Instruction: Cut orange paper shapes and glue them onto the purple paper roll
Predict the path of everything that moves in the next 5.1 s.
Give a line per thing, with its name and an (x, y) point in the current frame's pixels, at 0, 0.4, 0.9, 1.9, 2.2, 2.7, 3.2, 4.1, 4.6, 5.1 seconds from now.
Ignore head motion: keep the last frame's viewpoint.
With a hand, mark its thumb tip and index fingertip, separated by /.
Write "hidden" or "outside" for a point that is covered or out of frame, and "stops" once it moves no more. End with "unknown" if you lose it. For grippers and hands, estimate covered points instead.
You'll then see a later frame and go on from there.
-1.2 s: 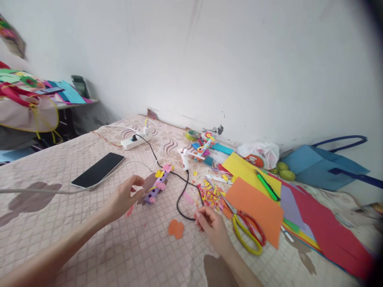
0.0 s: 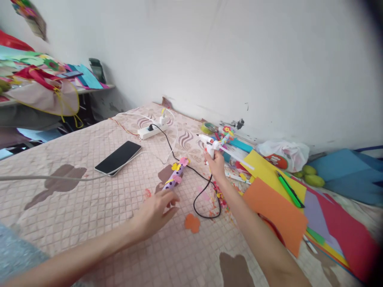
white hot glue gun: (209, 144) (211, 150) (223, 158) (221, 175) (220, 184) (207, 194) (234, 192) (198, 199) (194, 200) (193, 198)
orange paper butterfly cutout: (191, 222) (191, 222) (191, 216) (161, 181) (169, 182) (169, 184) (175, 187) stops
left hand: (175, 207)/(177, 204) (193, 225)/(189, 218) (189, 217)/(191, 218) (161, 177)/(158, 183) (170, 178)/(165, 183) (170, 181)/(166, 185) (176, 184)/(171, 188) stops
right hand: (206, 153)/(206, 154) (209, 160)/(210, 161) (219, 169)/(220, 171) (220, 188)/(219, 187) (218, 197)/(215, 193) (208, 206)/(208, 207) (229, 204)/(232, 216) (202, 211)/(196, 201) (197, 211)/(195, 207) (195, 209)/(191, 204)

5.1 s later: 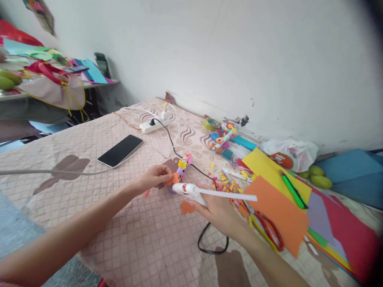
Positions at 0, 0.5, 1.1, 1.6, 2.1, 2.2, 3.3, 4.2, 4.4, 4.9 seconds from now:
white hot glue gun: (190, 191) (195, 191) (211, 187) (213, 187) (223, 174) (223, 172) (217, 166) (225, 175) stops
decorated purple paper roll: (181, 171) (181, 171) (181, 171) (181, 171) (181, 171) (181, 171) (181, 171) (181, 171) (190, 177) (192, 174)
orange paper butterfly cutout: (174, 179) (173, 179) (168, 183) (169, 188) (170, 182) (169, 182) (176, 188) (182, 186) (184, 188) (188, 189)
left hand: (176, 176)/(170, 179) (176, 176)/(170, 179) (168, 180)/(163, 184) (169, 185)/(165, 188) (169, 179)/(164, 186) (170, 179)/(165, 185) (175, 186)/(170, 189) (180, 183)/(177, 188) (181, 185)/(178, 189) (186, 186)/(180, 187)
right hand: (192, 202)/(188, 197) (197, 204)/(197, 202) (212, 198)/(216, 214) (212, 199)/(215, 211) (220, 184)/(215, 188) (218, 182)/(216, 183) (214, 182)/(216, 175) (187, 205)/(187, 191) (189, 198)/(188, 191) (189, 196)/(189, 191)

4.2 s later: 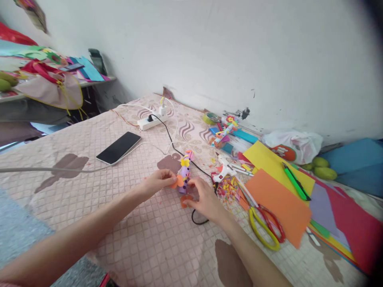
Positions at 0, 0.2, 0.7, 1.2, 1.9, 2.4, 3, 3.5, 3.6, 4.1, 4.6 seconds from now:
white hot glue gun: (224, 169) (224, 169) (224, 169) (224, 169) (224, 169) (224, 169) (224, 169) (223, 170) (222, 168) (221, 165) (235, 166)
orange paper butterfly cutout: (186, 201) (186, 201) (186, 201) (186, 201) (186, 201) (186, 201) (188, 201) (183, 193) (183, 191) (180, 188) (178, 185)
right hand: (186, 200)/(186, 186) (188, 192)/(187, 186) (188, 191)/(188, 186) (188, 191)/(189, 187) (203, 192)/(199, 191) (201, 197)/(198, 198) (192, 202)/(190, 200) (225, 173)/(225, 180) (226, 168)/(229, 180) (221, 170)/(224, 179) (233, 171)/(231, 167)

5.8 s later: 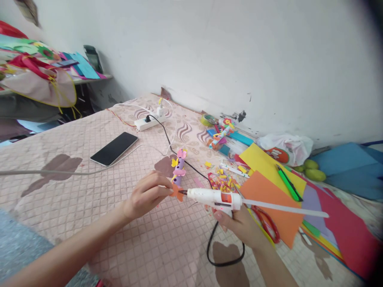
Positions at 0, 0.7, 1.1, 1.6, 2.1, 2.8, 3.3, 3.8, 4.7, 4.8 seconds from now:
white hot glue gun: (218, 199) (217, 192) (210, 146) (204, 147) stops
orange paper butterfly cutout: (177, 192) (177, 192) (170, 189) (163, 190) (168, 184) (171, 182) (174, 183) stops
left hand: (169, 191)/(174, 195) (169, 191)/(173, 195) (163, 188)/(167, 190) (162, 186)/(159, 190) (169, 179)/(167, 185) (169, 175)/(166, 182) (174, 179)/(170, 184) stops
right hand: (213, 211)/(219, 224) (214, 202)/(217, 210) (206, 153)/(207, 152) (205, 159)/(208, 151) (181, 193)/(185, 182) (182, 192)/(178, 182) stops

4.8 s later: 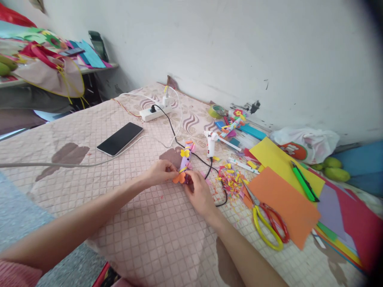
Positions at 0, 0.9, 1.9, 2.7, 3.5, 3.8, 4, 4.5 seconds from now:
left hand: (179, 174)/(176, 177) (181, 176)/(176, 178) (187, 174)/(175, 179) (190, 178)/(176, 177) (181, 175)/(175, 179) (179, 175)/(175, 179) (179, 174)/(175, 180) (178, 179)/(172, 183)

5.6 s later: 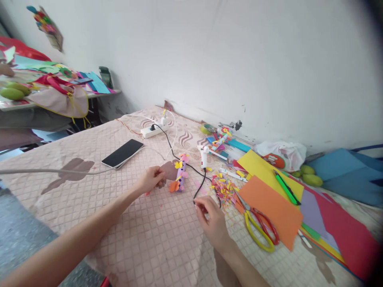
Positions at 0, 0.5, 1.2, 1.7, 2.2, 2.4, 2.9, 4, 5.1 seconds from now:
decorated purple paper roll: (181, 173) (181, 173) (181, 173) (181, 173) (181, 173) (181, 173) (181, 174) (181, 164) (187, 146)
orange paper butterfly cutout: (174, 186) (174, 186) (174, 186) (174, 186) (174, 186) (174, 186) (175, 185) (173, 176) (181, 152)
left hand: (167, 174)/(164, 178) (179, 166)/(174, 171) (183, 164)/(177, 170) (176, 159)/(172, 164) (185, 155)/(187, 157) (172, 166)/(172, 161) (187, 166)/(180, 162) (185, 157)/(179, 151) (190, 142)/(187, 137)
right hand: (199, 208)/(194, 203) (210, 225)/(208, 227) (204, 232)/(203, 233) (212, 231)/(209, 233) (204, 177)/(198, 179) (294, 212)/(276, 209) (269, 226)/(258, 225) (266, 228)/(257, 226) (260, 225)/(253, 224)

